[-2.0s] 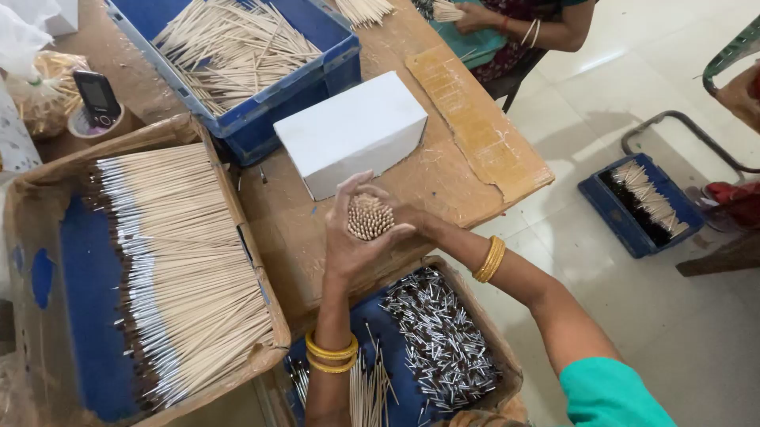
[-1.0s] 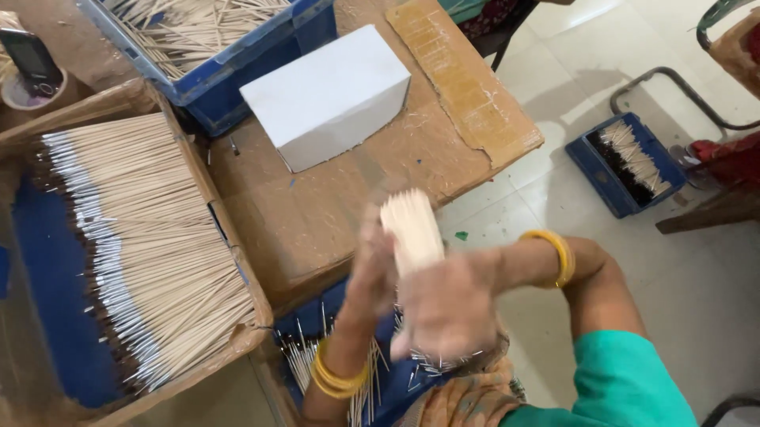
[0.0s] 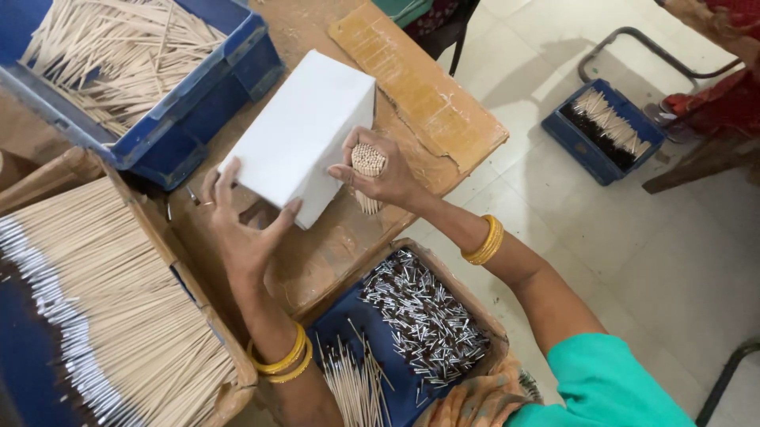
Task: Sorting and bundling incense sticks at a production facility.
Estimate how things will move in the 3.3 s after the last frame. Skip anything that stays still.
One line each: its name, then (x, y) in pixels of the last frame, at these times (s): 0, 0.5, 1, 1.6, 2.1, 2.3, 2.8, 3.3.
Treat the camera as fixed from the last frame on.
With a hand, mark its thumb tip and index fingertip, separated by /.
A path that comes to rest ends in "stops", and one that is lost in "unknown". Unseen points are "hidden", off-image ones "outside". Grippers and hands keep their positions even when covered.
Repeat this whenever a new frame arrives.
bundle of wooden sticks: (368, 170) (384, 150) (315, 104) (294, 125) (320, 93) (355, 72) (400, 81) (447, 90)
white cardboard box cover: (299, 135) (214, 114) (103, 137) (185, 130) (189, 120) (166, 130) (225, 135) (275, 143)
left hand: (304, 208)/(241, 163) (201, 204)/(170, 176) (127, 235)/(141, 189) (179, 205)/(194, 175) (185, 203)/(202, 171) (171, 211)/(185, 181) (209, 208)/(167, 185) (286, 212)/(226, 170)
right hand: (331, 172)/(350, 164) (356, 134)/(373, 131) (281, 81)/(299, 79) (257, 121)/(271, 115) (309, 38)/(323, 41) (369, 5)/(376, 18) unknown

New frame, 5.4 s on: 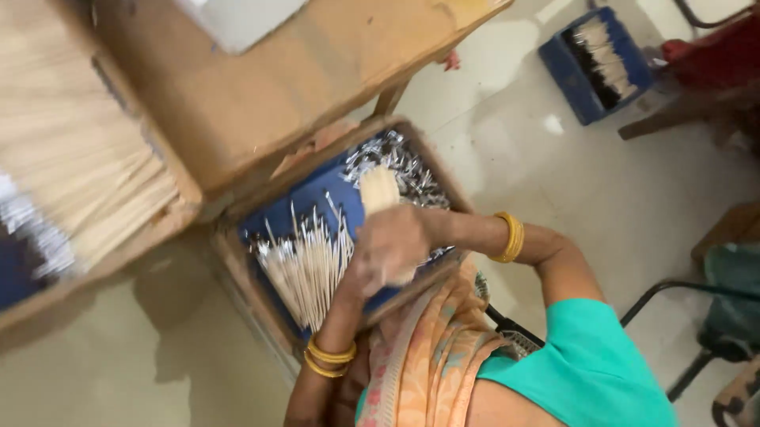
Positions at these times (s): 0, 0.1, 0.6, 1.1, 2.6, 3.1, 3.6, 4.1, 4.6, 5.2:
bundle of wooden sticks: (381, 199) (363, 245) (322, 286) (326, 280) (330, 276) (340, 278) (314, 291) (311, 282) (316, 281) (359, 294)
left hand: (373, 229)/(395, 256) (369, 246)/(389, 261) (342, 279)/(339, 273) (352, 289)/(345, 277) (360, 281)/(356, 272) (360, 279)/(350, 275) (340, 293)/(323, 285) (342, 283)/(338, 275) (349, 286)/(346, 277) (360, 291)/(346, 284)
right hand: (386, 209)/(382, 198) (370, 244)/(361, 232) (390, 300)/(381, 286) (358, 200)/(355, 193) (360, 233)/(365, 233) (362, 237)/(365, 236) (352, 185)/(351, 177) (355, 221)/(353, 224) (360, 229)/(362, 233) (356, 234)/(361, 241)

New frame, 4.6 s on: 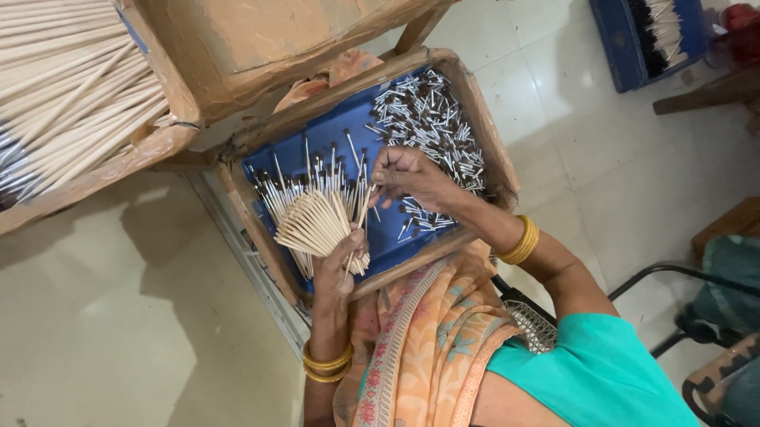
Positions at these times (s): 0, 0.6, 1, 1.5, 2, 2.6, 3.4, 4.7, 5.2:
bundle of wooden sticks: (319, 228) (366, 246) (316, 233) (317, 225) (379, 246) (307, 233) (276, 156) (311, 223) (332, 235)
left hand: (357, 237)/(353, 226) (367, 243)/(354, 234) (346, 238)/(329, 227) (351, 231)/(352, 221) (371, 232)/(363, 226) (345, 234)/(334, 221) (312, 136)/(306, 129) (356, 224)/(354, 215) (372, 222)/(368, 213)
right hand: (378, 173)/(378, 178) (369, 179)/(374, 187) (372, 132)/(366, 120) (369, 157)/(367, 162) (376, 180)/(379, 184) (396, 163)/(377, 149) (372, 174)/(369, 168) (394, 144)/(391, 150) (397, 145)/(395, 152)

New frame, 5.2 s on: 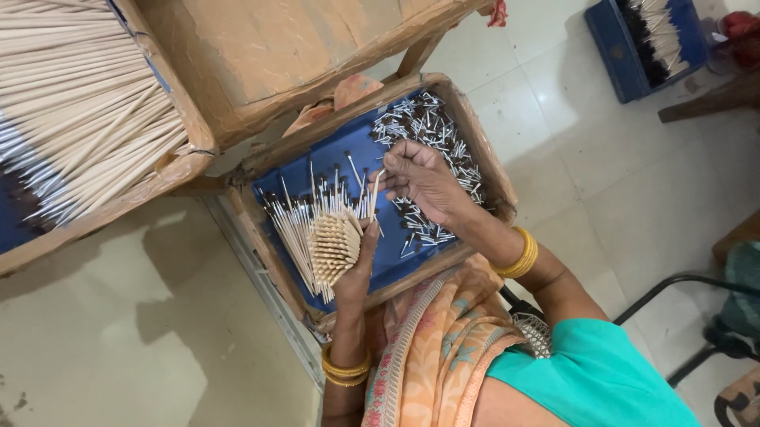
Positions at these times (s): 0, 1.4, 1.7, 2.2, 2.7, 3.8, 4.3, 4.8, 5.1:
bundle of wooden sticks: (335, 244) (322, 244) (351, 257) (320, 245) (324, 245) (318, 245) (331, 246) (363, 250) (339, 247)
left hand: (373, 230)/(369, 223) (351, 249)/(352, 242) (364, 252)/(355, 243) (349, 250)/(332, 239) (356, 249)/(357, 240) (350, 248)/(342, 236) (363, 249)/(363, 241) (372, 245)/(363, 235) (372, 250)/(372, 243)
right hand: (393, 156)/(391, 163) (370, 182)/(368, 188) (372, 198)/(373, 204) (386, 152)/(379, 144) (373, 185)/(372, 189) (379, 139)/(381, 130) (377, 192)/(374, 195) (377, 201)/(378, 207) (384, 209)/(383, 209)

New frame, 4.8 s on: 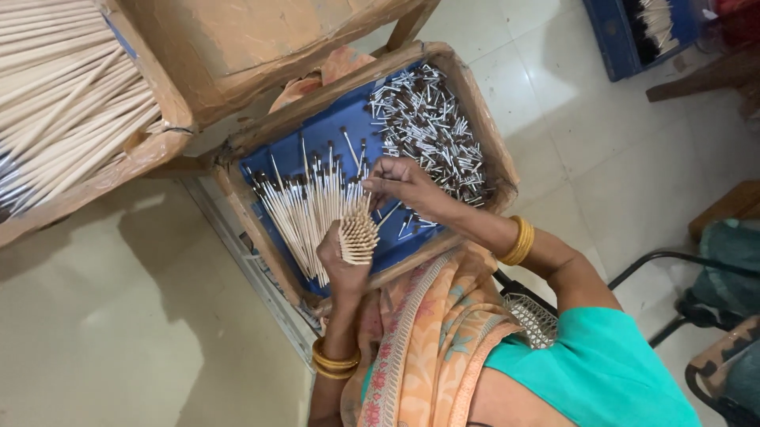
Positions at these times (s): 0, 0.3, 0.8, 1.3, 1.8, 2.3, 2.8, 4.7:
bundle of wooden sticks: (356, 237) (331, 234) (346, 232) (308, 234) (321, 235) (320, 243) (310, 235) hidden
left hand: (366, 231)/(356, 222) (366, 237)/(365, 229) (359, 238)/(348, 228) (342, 237)/(325, 222) (357, 239)/(355, 229) (347, 244)/(336, 233) (346, 237)/(341, 226) unknown
right hand: (371, 186)/(372, 192) (378, 194)/(377, 194) (374, 183)/(374, 187) (370, 129)/(369, 122) (375, 173)/(374, 178) (379, 139)/(369, 124) (364, 138)/(366, 135) (512, 155)/(516, 137)

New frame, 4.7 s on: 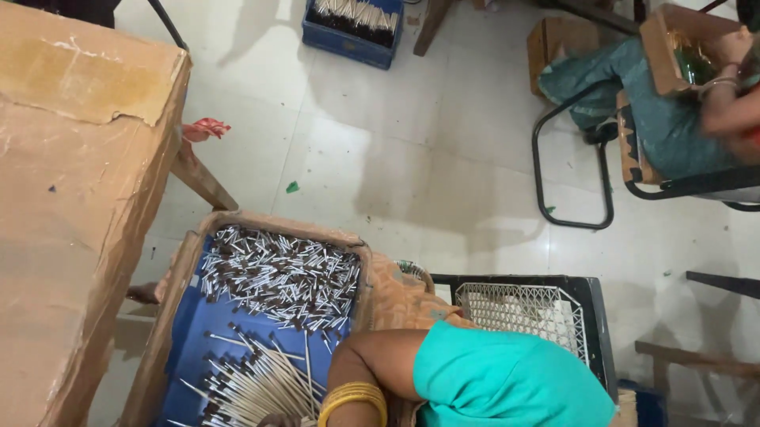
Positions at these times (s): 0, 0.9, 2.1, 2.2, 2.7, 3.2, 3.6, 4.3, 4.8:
bundle of wooden sticks: hidden hidden outside outside outside (307, 396) outside outside outside
right hand: (333, 230)/(323, 217) (341, 271)/(330, 263) (230, 297)/(215, 299) (221, 304)/(210, 305) (240, 355)/(243, 357) (263, 350)/(273, 350) (237, 304)/(215, 307) (245, 364)/(250, 361) (237, 306)/(222, 305)

